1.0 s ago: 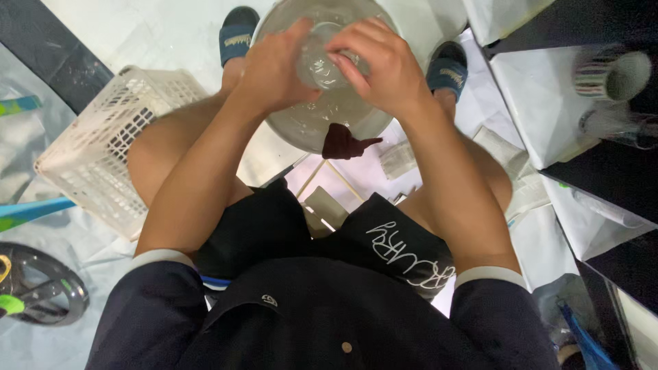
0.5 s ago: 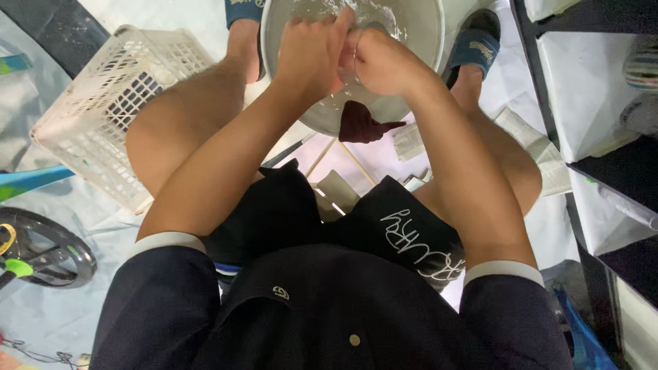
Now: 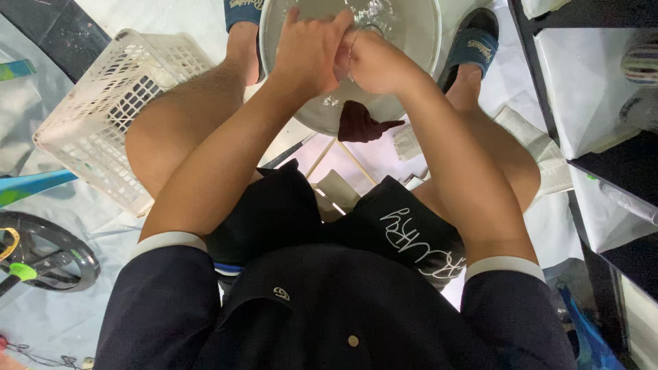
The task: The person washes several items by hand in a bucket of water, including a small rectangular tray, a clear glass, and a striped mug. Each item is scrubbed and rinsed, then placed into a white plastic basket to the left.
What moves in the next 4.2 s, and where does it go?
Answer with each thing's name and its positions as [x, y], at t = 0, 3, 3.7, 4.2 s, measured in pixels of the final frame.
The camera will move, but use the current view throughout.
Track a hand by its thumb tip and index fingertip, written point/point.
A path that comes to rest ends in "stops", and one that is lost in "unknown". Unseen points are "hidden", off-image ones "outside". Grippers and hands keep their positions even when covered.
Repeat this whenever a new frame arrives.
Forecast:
clear drinking glass: [345, 56] [371, 34] [373, 38] [352, 47]
left hand: [330, 72]/[340, 26] [337, 33]/[343, 5] [364, 80]/outside [343, 74]/[352, 19]
right hand: [352, 62]/[338, 63] [357, 72]/[374, 8] [360, 83]/outside [357, 48]/[346, 40]

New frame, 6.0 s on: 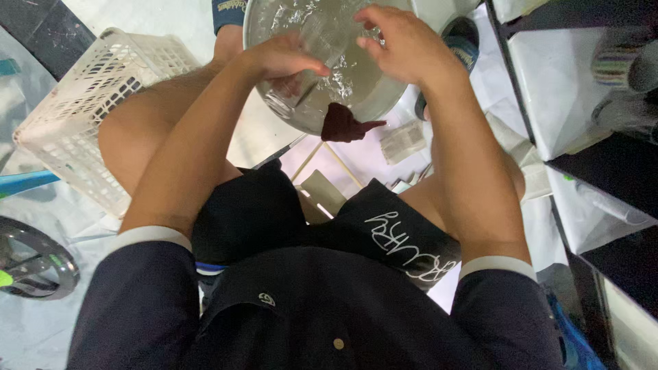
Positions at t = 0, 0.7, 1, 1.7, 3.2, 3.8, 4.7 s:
clear drinking glass: [317, 53] [311, 46] [312, 40] [317, 55] [324, 71] [325, 47] [300, 59]
left hand: [323, 70]/[303, 60] [323, 75]/[301, 45] [322, 63]/[306, 19] [300, 90]/[297, 25] [311, 89]/[315, 42] [320, 88]/[297, 10] [307, 81]/[286, 59]
right hand: [361, 40]/[360, 13] [363, 58]/[361, 32] [366, 58]/[365, 30] outside/[369, 8] [318, 82]/[304, 76] [367, 48]/[363, 23] [364, 55]/[366, 27]

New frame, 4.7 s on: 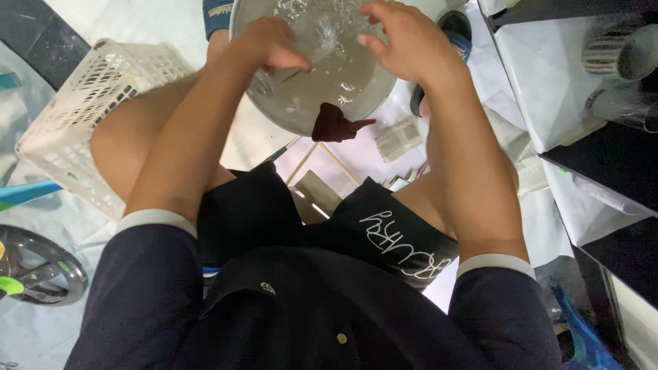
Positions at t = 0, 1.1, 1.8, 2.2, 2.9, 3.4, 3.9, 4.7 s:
clear drinking glass: [300, 51] [336, 26] [320, 56] [322, 59] [316, 35] [303, 68] [305, 61] [325, 51]
left hand: [307, 73]/[287, 52] [318, 65]/outside [309, 59]/[315, 28] [308, 74]/[318, 33] [318, 69]/outside [314, 67]/[285, 59] [320, 68]/[296, 62] [317, 82]/[312, 27]
right hand: [363, 44]/[364, 15] outside [319, 65]/[309, 68] [327, 66]/[315, 66] [344, 33]/[331, 18] [345, 42]/[341, 8] [352, 48]/[350, 7] [354, 48]/[342, 27]

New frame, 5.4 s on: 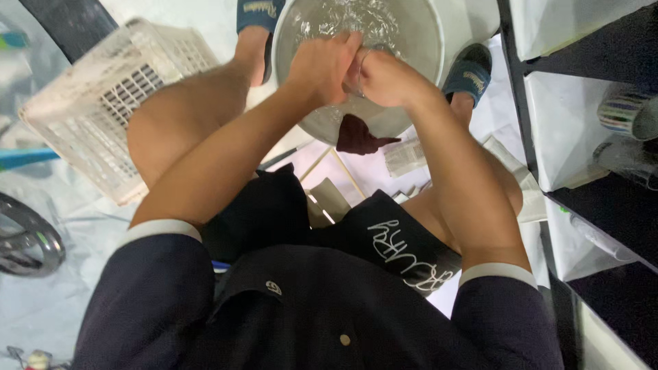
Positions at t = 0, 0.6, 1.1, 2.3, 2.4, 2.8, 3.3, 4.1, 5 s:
clear drinking glass: [356, 72] [358, 75] [364, 63] [349, 71] [347, 74] [353, 79] [349, 57] hidden [175, 97]
left hand: [342, 93]/[351, 48] [351, 87]/[363, 40] [355, 91]/[359, 23] [363, 90]/[346, 53] [362, 90]/[343, 54] [359, 100]/[338, 76] [353, 89]/[343, 47] unknown
right hand: [362, 79]/[349, 79] [355, 87]/[343, 82] [412, 70]/[389, 64] [395, 68]/[399, 44] [394, 69]/[398, 46] [392, 68]/[396, 48] [393, 61]/[398, 29] [338, 153]/[336, 118] [256, 164]/[245, 122]

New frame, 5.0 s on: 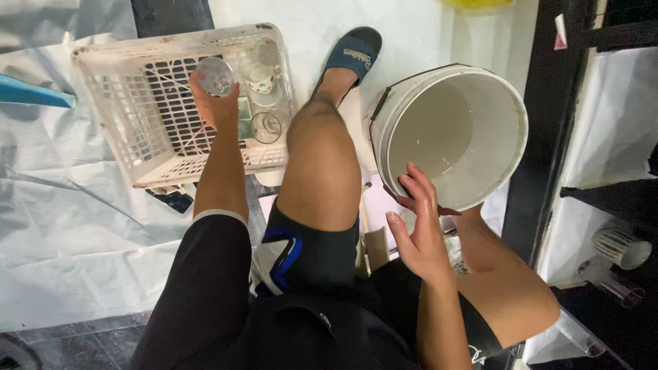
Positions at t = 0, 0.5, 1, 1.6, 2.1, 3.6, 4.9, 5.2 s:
clear drinking glass: [216, 78] [221, 87] hidden hidden hidden [272, 89] stops
striped mug: [619, 248] [619, 248] [619, 248] [619, 248] [577, 234] [452, 136] [501, 167] [493, 164]
left hand: [238, 86]/[196, 72] [241, 97]/[197, 70] [388, 96]/[394, 54] [506, 222]/[538, 211] [497, 214]/[517, 203] [480, 144]/[509, 107] [473, 187]/[520, 146] [467, 182]/[507, 141]
right hand: [390, 211]/[405, 175] [387, 198]/[402, 162] [436, 227]/[456, 196] [589, 242]/[602, 239] [557, 229]/[559, 226] [440, 139]/[468, 129] [520, 172]/[538, 153] [505, 177]/[502, 158]

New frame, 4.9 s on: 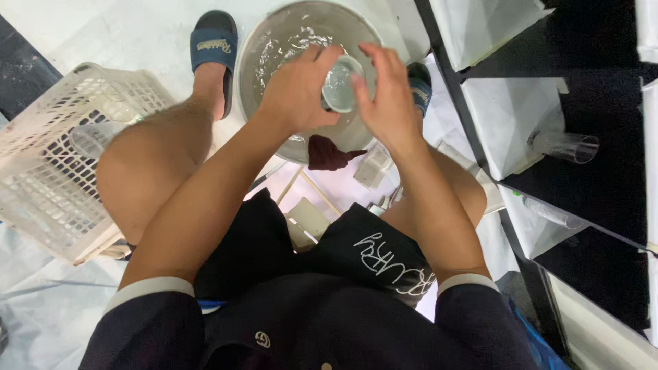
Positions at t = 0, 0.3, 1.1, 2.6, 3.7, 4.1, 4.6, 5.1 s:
striped mug: [341, 84] [337, 84] [330, 72] [315, 94] [303, 95] [294, 83] [308, 75] [320, 87]
left hand: [333, 118]/[340, 53] [332, 115]/[334, 53] [319, 102]/[327, 39] [307, 121]/[300, 64] [308, 118]/[291, 80] [308, 90]/[290, 72] [310, 96]/[301, 52] [315, 120]/[314, 57]
right hand: [358, 79]/[361, 49] [353, 92]/[339, 74] [336, 112]/[316, 93] [332, 116]/[331, 93] [343, 107]/[337, 84] [343, 114]/[336, 89] [342, 109]/[336, 84] [361, 83]/[350, 71]

